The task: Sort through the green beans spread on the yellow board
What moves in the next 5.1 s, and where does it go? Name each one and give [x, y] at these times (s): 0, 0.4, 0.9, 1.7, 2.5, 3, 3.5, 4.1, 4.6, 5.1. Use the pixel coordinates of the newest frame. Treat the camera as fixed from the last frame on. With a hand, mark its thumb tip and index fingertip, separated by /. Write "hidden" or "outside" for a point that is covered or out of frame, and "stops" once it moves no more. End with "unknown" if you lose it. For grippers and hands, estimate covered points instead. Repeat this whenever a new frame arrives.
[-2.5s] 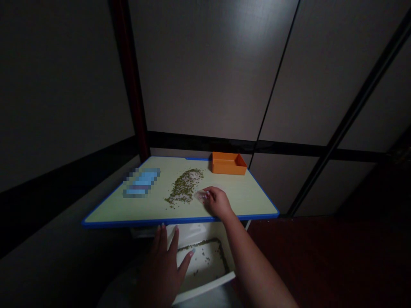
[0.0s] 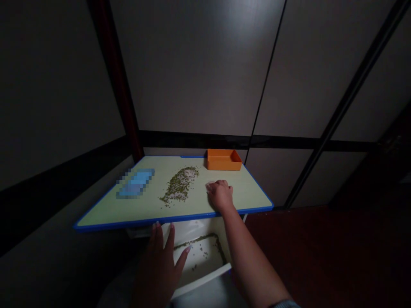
small translucent pink plastic scraper: [210, 187] [210, 183] [209, 186] [213, 185] [225, 176] [205, 182] [176, 199] [202, 184] [185, 195] [161, 213]
right hand: [210, 192]/[208, 189] [214, 187]/[209, 180] [215, 187]/[210, 184] [218, 186]/[218, 185] [227, 179]/[232, 170] [212, 184]/[207, 182] [186, 203]/[176, 198] [204, 189]/[203, 181] [188, 201]/[183, 192] [169, 219]/[156, 212]

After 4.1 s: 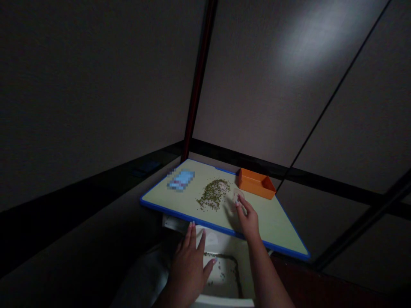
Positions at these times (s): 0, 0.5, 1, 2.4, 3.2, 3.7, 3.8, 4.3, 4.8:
small translucent pink plastic scraper: [236, 199] [220, 204] [199, 212] [220, 204] [223, 203] [219, 206] [220, 206] [236, 200] [230, 200]
right hand: [238, 204]/[237, 196] [222, 210]/[219, 200] [203, 220]/[195, 209] [228, 213]/[221, 203] [227, 205]/[223, 203] [225, 208]/[221, 208] [226, 210]/[221, 209] [242, 205]/[239, 199] [235, 206]/[231, 197]

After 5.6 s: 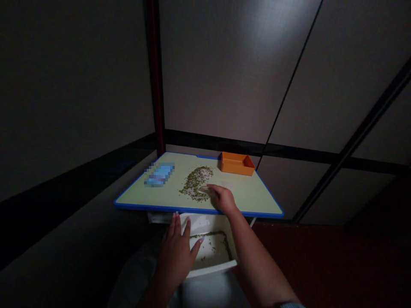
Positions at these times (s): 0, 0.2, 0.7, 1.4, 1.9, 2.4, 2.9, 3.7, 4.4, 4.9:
small translucent pink plastic scraper: [205, 189] [213, 185] [222, 186] [217, 192] [218, 193] [214, 196] [212, 199] [216, 194] [219, 193] [214, 192]
right hand: [214, 195]/[206, 186] [223, 192]/[214, 182] [226, 187]/[223, 183] [225, 195]/[218, 188] [226, 191]/[221, 189] [220, 194]/[213, 192] [216, 195]/[210, 195] [221, 191]/[215, 190] [226, 189]/[221, 187] [221, 189]/[217, 187]

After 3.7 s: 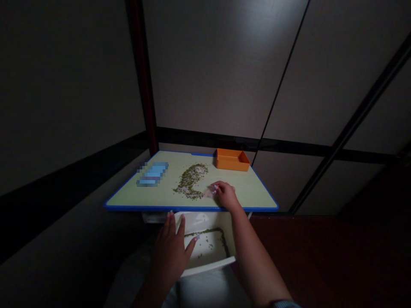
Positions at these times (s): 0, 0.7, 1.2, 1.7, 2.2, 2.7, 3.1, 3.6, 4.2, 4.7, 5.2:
small translucent pink plastic scraper: [211, 191] [214, 190] [210, 189] [210, 191] [214, 189] [216, 188] [211, 189] [213, 187] [221, 182] [203, 193] [212, 189]
right hand: [216, 188]/[210, 187] [221, 185]/[216, 184] [216, 186]/[212, 184] [216, 188]/[211, 187] [219, 187]/[216, 186] [221, 186]/[219, 185] [218, 186]/[215, 185] [219, 186]/[218, 185] [229, 180]/[227, 179] [207, 190]/[206, 190] [217, 187]/[215, 187]

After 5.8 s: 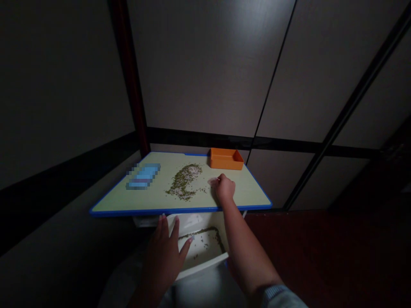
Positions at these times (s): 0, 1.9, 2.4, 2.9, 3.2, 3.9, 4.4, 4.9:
small translucent pink plastic scraper: [214, 182] [198, 183] [197, 187] [206, 183] [210, 187] [214, 188] stops
left hand: [187, 238]/[177, 220] [188, 239]/[182, 216] [180, 232]/[171, 214] [187, 231]/[181, 211] [183, 223]/[169, 207] [181, 228]/[171, 209] stops
right hand: [218, 180]/[218, 181] [203, 178]/[202, 178] [205, 182]/[203, 183] [217, 178]/[213, 176] [218, 185]/[214, 184] [222, 186]/[220, 186] stops

